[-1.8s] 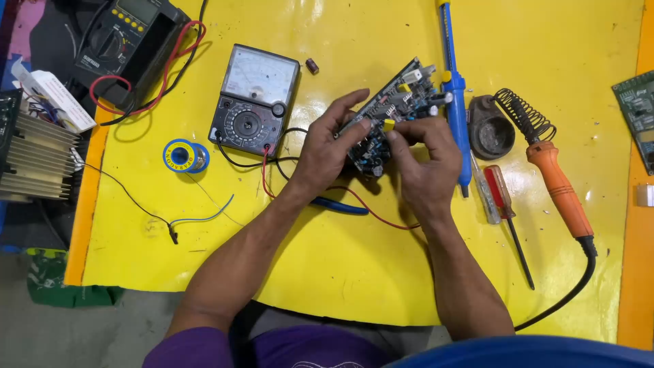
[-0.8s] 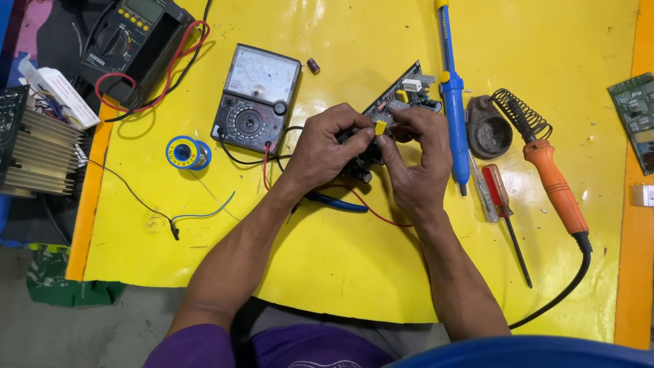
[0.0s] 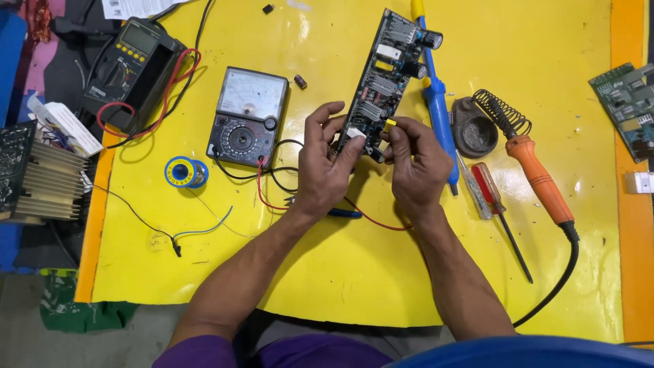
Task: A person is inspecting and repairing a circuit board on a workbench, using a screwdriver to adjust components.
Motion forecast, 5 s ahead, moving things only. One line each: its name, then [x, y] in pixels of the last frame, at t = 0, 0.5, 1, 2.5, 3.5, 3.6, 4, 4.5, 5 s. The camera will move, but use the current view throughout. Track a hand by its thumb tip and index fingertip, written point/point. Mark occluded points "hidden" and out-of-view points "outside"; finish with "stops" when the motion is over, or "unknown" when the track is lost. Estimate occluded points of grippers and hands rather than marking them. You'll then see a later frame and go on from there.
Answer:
black amplifier circuit board: [384, 86] [382, 90] [383, 91] [381, 97] [380, 99] [378, 99] [374, 97] stops
small yellow box capacitor: [391, 123] [374, 127] [372, 128] [363, 132] stops
left hand: [357, 137]/[339, 106] [360, 145]/[338, 113] [365, 149]/[341, 114] [368, 149]/[351, 117] stops
right hand: [398, 129]/[396, 123] [380, 128]/[381, 124] [377, 130]/[380, 126] [370, 136]/[369, 131] stops

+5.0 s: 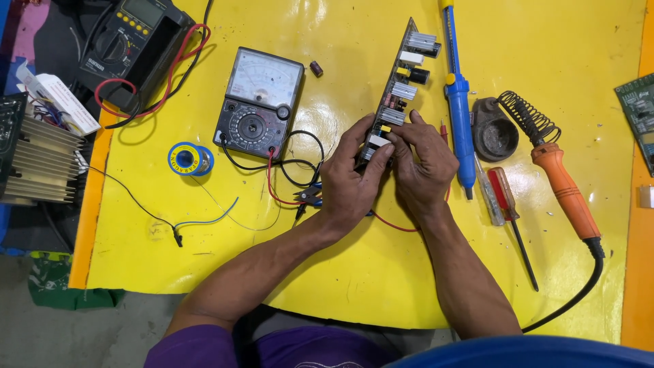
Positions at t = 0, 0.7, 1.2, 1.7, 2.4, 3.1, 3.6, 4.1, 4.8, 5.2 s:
black amplifier circuit board: [401, 93] [403, 94] [409, 93] [405, 92] [410, 94] stops

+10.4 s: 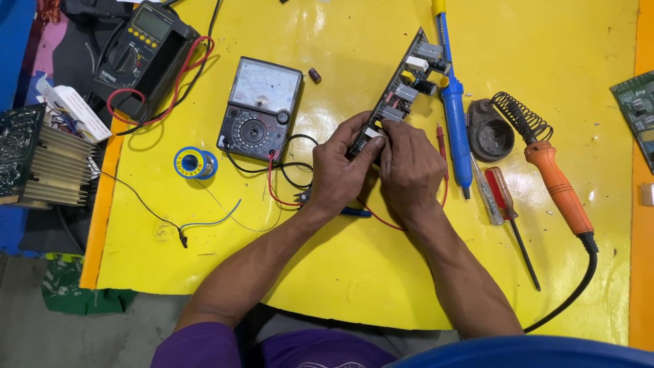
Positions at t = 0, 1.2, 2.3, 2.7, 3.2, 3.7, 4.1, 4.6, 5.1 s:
black amplifier circuit board: [402, 96] [403, 96] [389, 98] [397, 99] [402, 100] [405, 102] [402, 100] [390, 102] [367, 101]
left hand: [380, 139]/[373, 112] [380, 140]/[373, 112] [376, 143]/[367, 115] [376, 139]/[370, 111] [377, 146]/[373, 117] [379, 146]/[375, 115] [383, 147]/[376, 116] [371, 142]/[365, 116] [347, 123]/[336, 100]

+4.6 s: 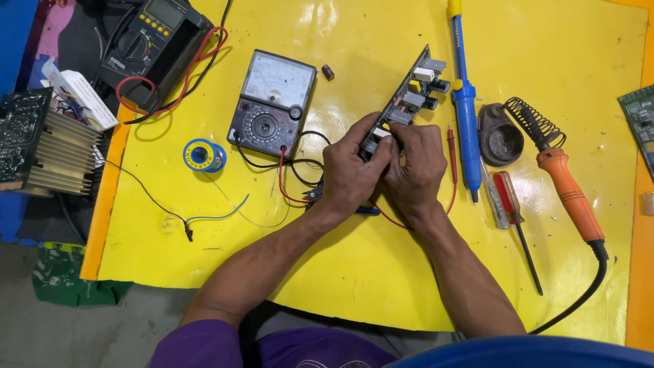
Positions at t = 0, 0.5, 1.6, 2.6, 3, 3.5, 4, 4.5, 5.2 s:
black amplifier circuit board: [409, 102] [384, 101] [388, 113] [381, 93] [377, 80] [400, 120] [384, 147] [378, 138] [379, 140]
small yellow box capacitor: [385, 127] [404, 122] [400, 125] [404, 127] [402, 125] [426, 122] [418, 128] [415, 124] [415, 123]
left hand: [387, 142]/[382, 115] [363, 122]/[352, 98] [372, 141]/[352, 106] [378, 138]/[371, 120] [379, 135]/[369, 122] [394, 158]/[388, 113] [367, 104]/[398, 142] [369, 111]/[406, 123] [346, 129]/[365, 115]
right hand: [394, 132]/[390, 124] [406, 128]/[406, 121] [401, 129]/[405, 121] [410, 128]/[414, 122] [406, 132]/[406, 127] [431, 125]/[432, 121] [422, 127]/[424, 123] [419, 126]/[423, 123] [416, 127]/[420, 123]

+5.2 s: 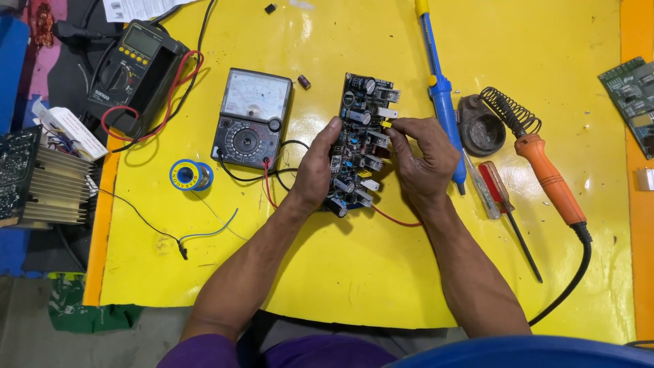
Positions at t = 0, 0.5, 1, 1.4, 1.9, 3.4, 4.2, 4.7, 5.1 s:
small yellow box capacitor: [386, 124] [381, 124] [377, 127] [377, 130] [375, 128] [376, 133] [378, 128] stops
left hand: [325, 136]/[343, 120] [331, 138]/[344, 120] [338, 133]/[348, 120] [342, 134]/[353, 122] [333, 131]/[346, 118] [337, 127]/[366, 128] [337, 129]/[351, 118] stops
right hand: [388, 127]/[391, 123] [388, 127]/[388, 123] [387, 128]/[384, 125] [388, 128]/[385, 129] [391, 129]/[382, 127] [389, 135]/[379, 131] [389, 133]/[389, 130] [385, 131]/[385, 127] [385, 129]/[384, 126]

